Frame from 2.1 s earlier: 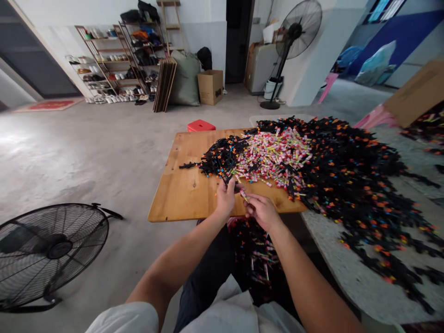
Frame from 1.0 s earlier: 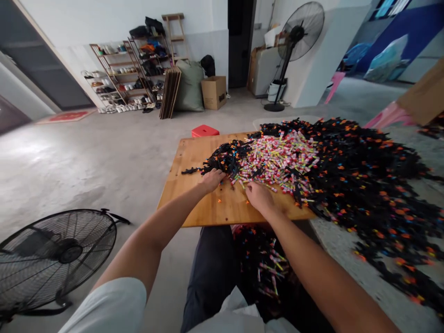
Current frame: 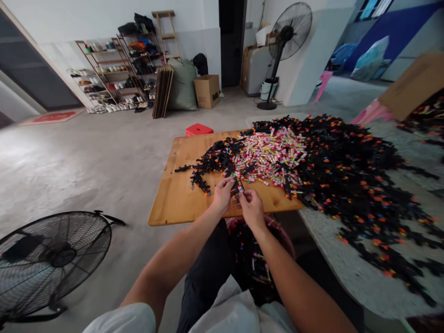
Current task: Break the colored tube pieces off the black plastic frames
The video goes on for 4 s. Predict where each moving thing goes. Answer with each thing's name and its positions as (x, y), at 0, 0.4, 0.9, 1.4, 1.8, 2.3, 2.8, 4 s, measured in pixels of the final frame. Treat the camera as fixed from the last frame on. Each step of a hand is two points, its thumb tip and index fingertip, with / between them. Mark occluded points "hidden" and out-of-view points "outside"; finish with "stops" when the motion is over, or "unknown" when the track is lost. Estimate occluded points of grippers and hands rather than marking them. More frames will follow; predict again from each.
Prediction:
black plastic toy gun frame: (236, 185) (235, 188) (238, 186) (241, 190) (239, 190) (239, 190) (238, 191) (240, 201)
pink and yellow tube: (241, 192) (249, 195) (249, 202) (250, 201) (249, 202) (249, 203) (249, 203) (255, 212)
left hand: (235, 179)/(234, 181) (234, 174)/(235, 182) (236, 173)/(236, 180) (238, 175)/(238, 183) (235, 176)/(236, 184) (236, 178)/(236, 185) (235, 178)/(235, 185) (237, 191)/(237, 196)
right hand: (238, 190)/(241, 192) (249, 196)/(249, 197) (249, 203)/(248, 203) (253, 202)/(251, 201) (251, 204)/(250, 202) (252, 203)/(250, 203) (252, 204)/(251, 205) (258, 212)/(257, 212)

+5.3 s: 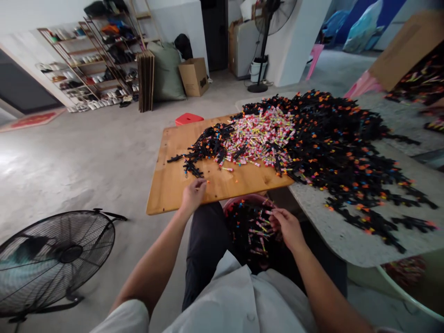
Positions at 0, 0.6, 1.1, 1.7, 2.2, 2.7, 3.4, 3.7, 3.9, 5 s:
black plastic toy gun frame: (194, 170) (193, 169) (199, 175) (203, 172) (214, 173) (215, 175) (246, 203) hidden hidden hidden
pink and yellow tube: (227, 169) (227, 169) (223, 167) (224, 183) (229, 184) (229, 187) (262, 206) hidden hidden hidden
black plastic toy gun frame: hidden hidden hidden hidden hidden hidden (186, 164) (187, 164) (190, 167) (213, 174)
left hand: (206, 184)/(207, 182) (201, 174)/(205, 175) (201, 166)/(202, 170) (202, 160)/(202, 168) (208, 160)/(211, 167) (211, 163)/(212, 170) (198, 171)/(199, 168) (186, 175)/(193, 168) (192, 173)/(195, 172) (218, 178)/(222, 172)
right hand: (272, 210)/(272, 212) (262, 211)/(264, 212) (226, 169)/(226, 168) (222, 182)/(226, 181) (228, 185)/(229, 183) (230, 189)/(230, 187) (260, 207)/(259, 206) (268, 221)/(266, 223) (258, 192)/(255, 194) (239, 167)/(240, 170)

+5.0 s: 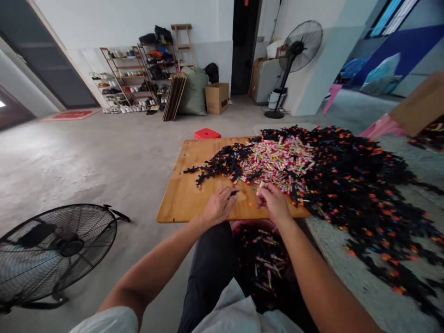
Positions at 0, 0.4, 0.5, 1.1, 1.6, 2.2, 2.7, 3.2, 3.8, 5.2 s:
black plastic toy gun frame: (233, 193) (252, 202) (253, 205) (253, 212) (252, 218) hidden hidden hidden hidden hidden
pink and yellow tube: (261, 187) (263, 208) (264, 209) (267, 216) (264, 218) hidden hidden hidden hidden hidden
black plastic toy gun frame: hidden hidden hidden hidden hidden (202, 176) (201, 181) (212, 192) (251, 206) (249, 215)
pink and yellow tube: hidden hidden hidden hidden hidden hidden (235, 184) (232, 190) (266, 206) (261, 215)
left hand: (236, 198)/(240, 193) (255, 209)/(257, 200) (258, 211)/(258, 203) (260, 220)/(260, 207) (260, 222)/(254, 225) (205, 180)/(200, 179) (202, 186)/(202, 188) (216, 198)/(217, 191) (257, 214)/(258, 202) (259, 223)/(263, 214)
right hand: (257, 189)/(257, 193) (264, 209)/(262, 207) (266, 211)/(263, 208) (266, 215)/(263, 214) (263, 217)/(261, 216) (271, 250)/(268, 252) (238, 185)/(234, 184) (231, 185)/(231, 185) (264, 206)/(261, 202) (267, 220)/(257, 213)

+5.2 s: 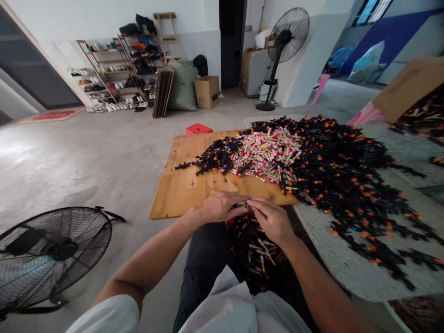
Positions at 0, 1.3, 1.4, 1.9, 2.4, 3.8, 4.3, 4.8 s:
black plastic toy gun frame: (239, 204) (238, 210) (238, 210) (240, 211) (242, 214) (243, 219) hidden hidden
pink and yellow tube: (250, 203) (254, 213) (254, 213) (253, 213) (254, 217) (258, 224) hidden hidden
left hand: (248, 211)/(252, 203) (247, 219)/(248, 217) (247, 219)/(248, 215) (247, 217)/(248, 213) (248, 221)/(247, 218) (243, 224)/(248, 209) unknown
right hand: (255, 208)/(245, 202) (253, 215)/(248, 210) (253, 215)/(248, 210) (253, 215)/(247, 210) (254, 219)/(249, 213) (256, 226)/(250, 221) (268, 252)/(265, 256) (260, 179)/(261, 178)

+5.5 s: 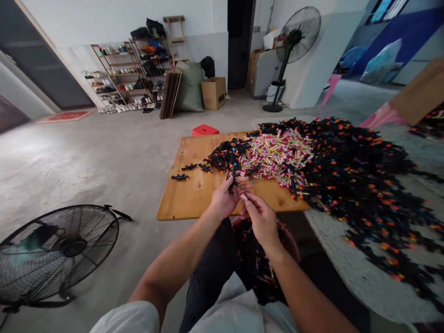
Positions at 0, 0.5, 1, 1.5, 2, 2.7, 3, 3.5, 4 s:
black plastic toy gun frame: (233, 180) (241, 180) (242, 179) (245, 181) (246, 182) (249, 189) (250, 191) hidden hidden
pink and yellow tube: (245, 197) (252, 199) (254, 201) (257, 204) (258, 204) (266, 206) (265, 213) hidden hidden
black plastic toy gun frame: (180, 177) (180, 177) (180, 177) (180, 177) (180, 177) (180, 177) (180, 177) (181, 174) (195, 183)
left hand: (233, 176)/(240, 173) (242, 175)/(247, 169) (245, 177)/(247, 169) (247, 177)/(250, 170) (248, 179)/(249, 172) (263, 198)/(266, 187) (264, 203)/(264, 191) (192, 178)/(191, 170) (199, 187)/(197, 187)
right hand: (246, 200)/(243, 195) (254, 204)/(249, 194) (254, 207)/(253, 198) (259, 207)/(255, 201) (258, 206)/(255, 205) (270, 208)/(267, 208) (268, 214)/(263, 213) (290, 249)/(287, 250) (263, 183)/(260, 183)

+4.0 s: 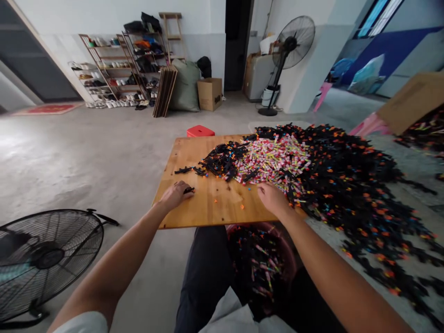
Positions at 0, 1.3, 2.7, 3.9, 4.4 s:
black plastic toy gun frame: (188, 190) (245, 210) (245, 213) hidden hidden
pink and yellow tube: (259, 186) (254, 232) (256, 231) hidden hidden
black plastic toy gun frame: (184, 170) (184, 170) (184, 170) (185, 170) (186, 184)
left hand: (192, 193)/(190, 193) (240, 188)/(235, 193) (236, 193)/(237, 198) (188, 177)/(188, 173) (189, 188)/(191, 186)
right hand: (260, 190)/(256, 189) (255, 234)/(251, 230) (261, 233)/(256, 227) (270, 231)/(266, 234) (257, 193)/(257, 195)

